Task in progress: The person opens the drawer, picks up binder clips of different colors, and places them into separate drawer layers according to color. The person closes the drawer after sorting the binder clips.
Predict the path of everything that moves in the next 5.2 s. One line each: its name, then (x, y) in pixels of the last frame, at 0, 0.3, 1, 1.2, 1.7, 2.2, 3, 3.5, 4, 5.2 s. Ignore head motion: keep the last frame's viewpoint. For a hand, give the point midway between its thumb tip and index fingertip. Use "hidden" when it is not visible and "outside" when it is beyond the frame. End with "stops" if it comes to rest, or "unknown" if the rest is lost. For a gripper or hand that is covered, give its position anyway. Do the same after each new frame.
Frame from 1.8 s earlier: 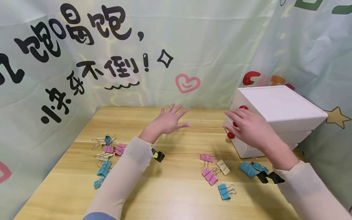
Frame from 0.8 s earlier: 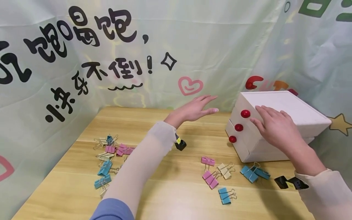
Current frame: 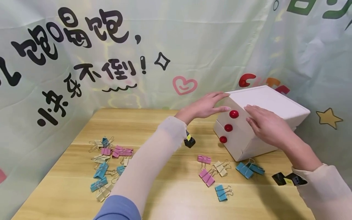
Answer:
white drawer cabinet with red knobs: (259, 121) (247, 121) (243, 121) (239, 121) (231, 119) (231, 119) (223, 118) (214, 116) (207, 114) (188, 111)
white drawer with red knob: (235, 114) (228, 116) (227, 118) (225, 118) (222, 120) (222, 120) (218, 120) (212, 119) (207, 117) (189, 115)
left hand: (233, 102) (233, 104) (228, 107) (224, 108) (217, 111) (224, 100) (218, 104) (210, 104) (204, 102) (185, 101)
right hand: (250, 115) (243, 118) (246, 117) (246, 116) (243, 116) (245, 114) (238, 112) (230, 109) (223, 106) (203, 101)

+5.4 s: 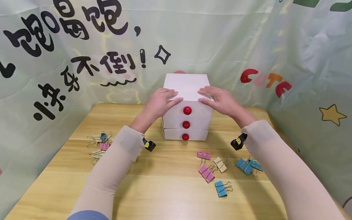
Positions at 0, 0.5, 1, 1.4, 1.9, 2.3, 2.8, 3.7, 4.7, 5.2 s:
white drawer with red knob: (188, 110) (183, 111) (183, 111) (183, 111) (182, 111) (182, 112) (183, 115) (183, 120) stops
left hand: (182, 96) (178, 100) (183, 118) (187, 115) (188, 112) (188, 113) (189, 120) (189, 131) (162, 143) (144, 138)

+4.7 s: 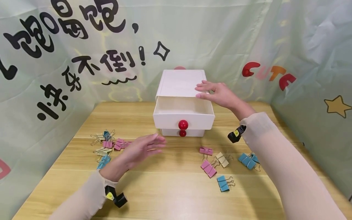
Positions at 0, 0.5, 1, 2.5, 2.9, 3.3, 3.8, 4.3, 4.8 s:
pale yellow binder clip: (132, 155) (132, 155) (132, 155) (133, 156) (133, 155) (134, 154) (133, 145) (133, 138) (136, 130)
left hand: (163, 138) (146, 134) (139, 135) (138, 151) (137, 155) (136, 153) (135, 144) (135, 138) (137, 128)

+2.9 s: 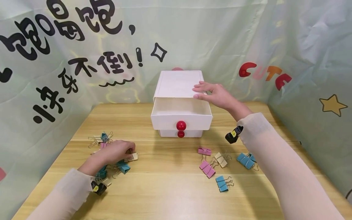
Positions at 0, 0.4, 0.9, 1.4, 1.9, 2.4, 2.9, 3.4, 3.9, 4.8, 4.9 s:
pale yellow binder clip: (131, 157) (133, 155) (131, 147) (131, 140) (133, 131) (136, 121) (144, 109) (160, 105) (170, 108) (170, 114) (170, 114)
left hand: (135, 157) (135, 154) (133, 145) (133, 139) (135, 130) (136, 119) (144, 107) (159, 101) (171, 104) (176, 108) (173, 108)

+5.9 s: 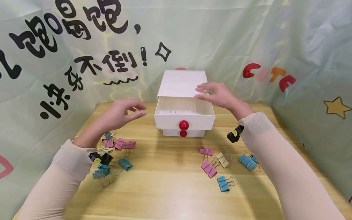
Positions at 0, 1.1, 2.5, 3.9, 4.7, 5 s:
pale yellow binder clip: hidden (101, 137) (101, 137) (103, 131) (114, 119) (120, 116)
left hand: (148, 112) (115, 122) (105, 135) (106, 131) (118, 119) (124, 115)

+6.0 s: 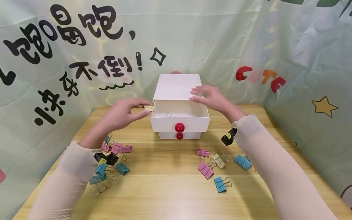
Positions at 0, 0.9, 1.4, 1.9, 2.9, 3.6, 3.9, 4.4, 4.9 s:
pale yellow binder clip: (149, 108) (174, 109) (179, 110) (180, 114) stops
left hand: (152, 109) (178, 111) (185, 112) (177, 110) (144, 117) (118, 129) (111, 135) (106, 148) (106, 154)

